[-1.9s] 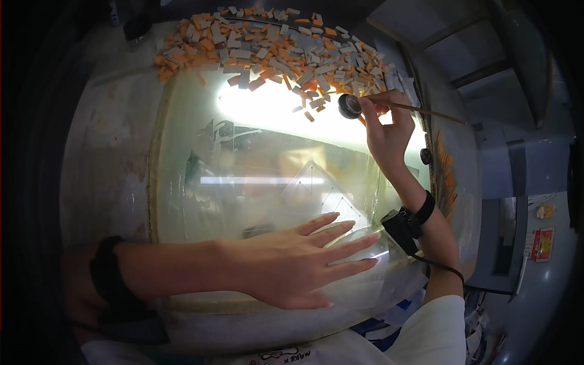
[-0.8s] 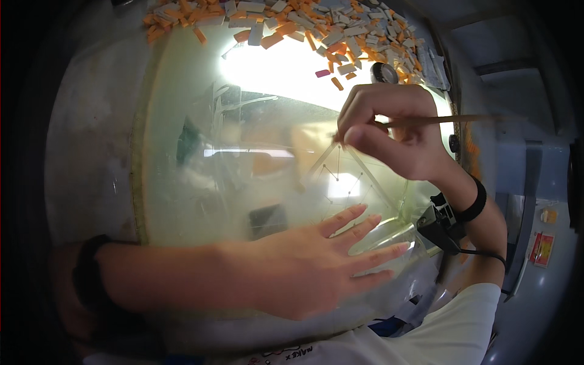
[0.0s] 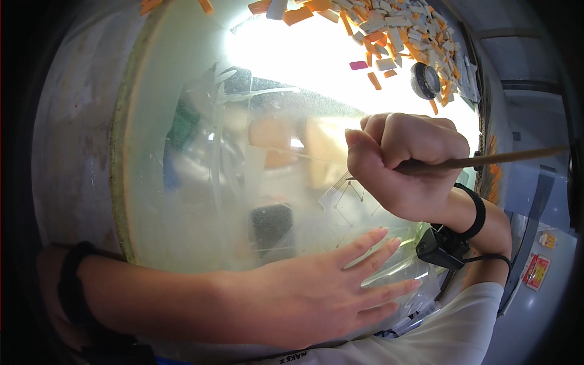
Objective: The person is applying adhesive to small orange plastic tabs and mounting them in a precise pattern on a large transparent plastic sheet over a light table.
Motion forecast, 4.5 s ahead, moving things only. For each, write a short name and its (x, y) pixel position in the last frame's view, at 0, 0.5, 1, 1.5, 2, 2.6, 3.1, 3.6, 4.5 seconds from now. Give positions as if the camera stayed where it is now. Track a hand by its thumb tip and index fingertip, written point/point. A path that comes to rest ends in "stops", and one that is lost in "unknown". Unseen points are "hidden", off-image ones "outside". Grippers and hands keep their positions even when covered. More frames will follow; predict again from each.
thin wooden brush: (456, 163) (455, 164) (453, 169) (486, 135) (491, 116) hidden hidden (474, 125) (474, 125)
small orange tab: hidden hidden hidden hidden hidden hidden hidden (344, 181) (356, 206)
right hand: (348, 137)/(401, 171) (346, 137)/(403, 172) (345, 139)/(403, 174) (373, 105)/(427, 142) (472, 85)/(477, 86) outside outside (358, 157)/(366, 155) (388, 326)/(374, 319)

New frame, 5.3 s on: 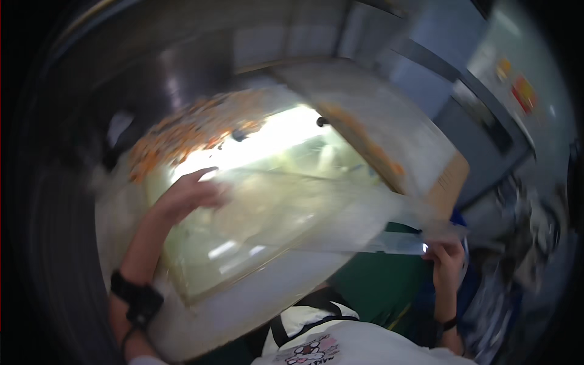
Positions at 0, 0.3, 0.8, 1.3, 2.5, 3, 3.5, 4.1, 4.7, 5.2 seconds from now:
transparent printed plastic sheet: (328, 214) (367, 211) (401, 172) (397, 166) hidden hidden hidden hidden hidden hidden
transparent printed plastic sheet: hidden hidden hidden hidden hidden hidden hidden hidden (198, 187) (293, 216)
left hand: (221, 184)/(225, 167) (265, 196)/(266, 182) (392, 181)/(391, 159) (390, 180)/(388, 160) (168, 194)/(158, 200) (179, 196)/(165, 193) (182, 201)/(167, 197) (182, 204)/(166, 193) (119, 199)/(163, 186) (210, 203)/(224, 198)
right hand: (439, 243)/(441, 238) (460, 231)/(461, 226) (455, 155)/(457, 147) (444, 151)/(447, 147) unknown

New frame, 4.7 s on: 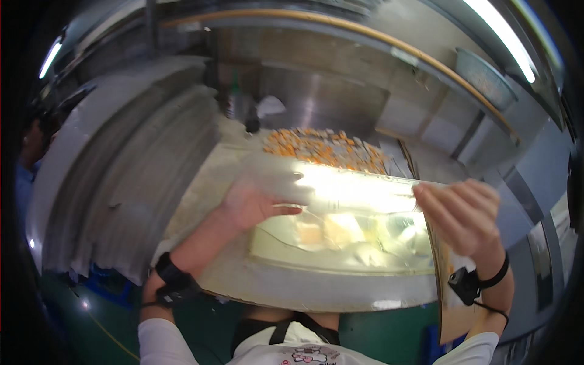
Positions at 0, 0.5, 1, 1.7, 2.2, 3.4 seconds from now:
thin wooden brush: (394, 193) (394, 193) (394, 193) (399, 176) (384, 189) (397, 176)
transparent printed plastic sheet: (342, 196) (367, 262) (361, 255) (357, 268) stops
left hand: (264, 159)/(307, 177) (324, 213)/(331, 217) (330, 207)/(330, 205) (346, 291)/(373, 284) (353, 295)/(383, 262) (354, 296)/(380, 259)
right hand: (432, 204)/(426, 190) (390, 314)/(392, 303) (365, 239)/(368, 232) (402, 187)/(398, 183) (373, 178)/(371, 169) (373, 179)/(374, 177)

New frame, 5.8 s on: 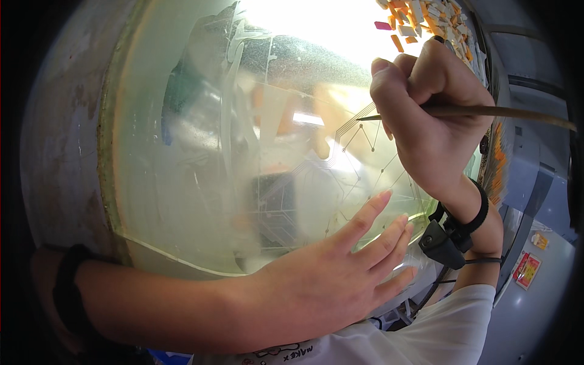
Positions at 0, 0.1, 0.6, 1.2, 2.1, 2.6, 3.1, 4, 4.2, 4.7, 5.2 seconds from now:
thin wooden brush: (465, 110) (466, 113) (469, 119) (532, 73) hidden hidden hidden hidden hidden hidden hidden
transparent printed plastic sheet: (370, 205) (370, 205) (370, 205) (370, 205) (370, 205) (370, 205) (370, 205) (363, 161) (360, 150) (368, 144) (370, 155)
small orange tab: hidden hidden hidden hidden hidden hidden (307, 60) (261, 76) (315, 75) (298, 39) (300, 32)
right hand: (376, 66)/(424, 113) (375, 67)/(426, 115) (380, 70)/(429, 120) (515, 46)/(515, 61) (430, 20)/(430, 19) (451, 19)/(447, 16) (315, 52)/(323, 51) (410, 307)/(400, 304) (414, 278)/(409, 267) (428, 269)/(436, 260) (415, 280)/(420, 272)

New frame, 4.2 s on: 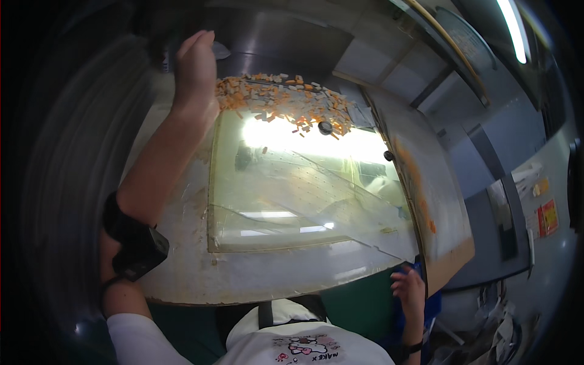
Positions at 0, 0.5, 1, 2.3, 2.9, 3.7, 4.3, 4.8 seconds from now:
transparent printed plastic sheet: (319, 205) (323, 200) (328, 207) (408, 218) (409, 210) hidden hidden hidden
left hand: (210, 28)/(207, 29) (240, 84)/(244, 90) (258, 114)/(252, 113) (425, 225)/(420, 206) (417, 218)/(415, 199) unknown
right hand: (406, 270)/(399, 268) (412, 256)/(417, 250) (406, 269)/(407, 263) (468, 233)/(469, 229) (462, 224)/(466, 220) (468, 156)/(476, 138) (440, 166)/(449, 143) (411, 194)/(404, 172)

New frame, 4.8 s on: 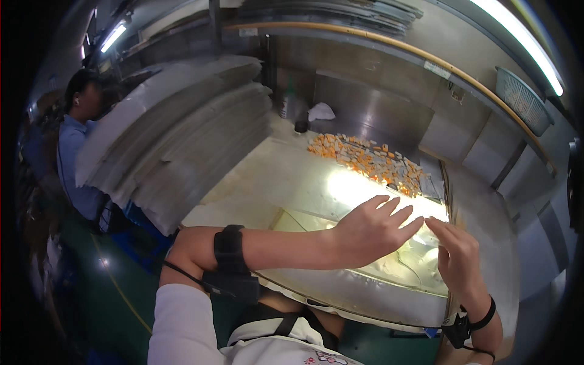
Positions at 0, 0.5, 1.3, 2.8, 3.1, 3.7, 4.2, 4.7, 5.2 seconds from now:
transparent printed plastic sheet: (374, 224) (365, 258) (361, 257) (358, 251) (361, 244) (374, 238) (373, 253) (384, 263) (371, 256)
left hand: (395, 231)/(415, 217) (327, 203)/(329, 201) (327, 202)/(330, 203) (344, 215)/(343, 220) (344, 210)/(342, 218) (351, 199)/(375, 216) (368, 250)/(382, 251) (350, 262)/(373, 242) (348, 273)/(377, 247)
right hand: (443, 249)/(436, 223) (410, 320)/(407, 297) (359, 230)/(366, 216) (371, 220)/(371, 216) (372, 216)/(373, 216) (403, 204)/(398, 196) (445, 188)/(448, 184) (445, 189)/(446, 183) (455, 197)/(456, 197)

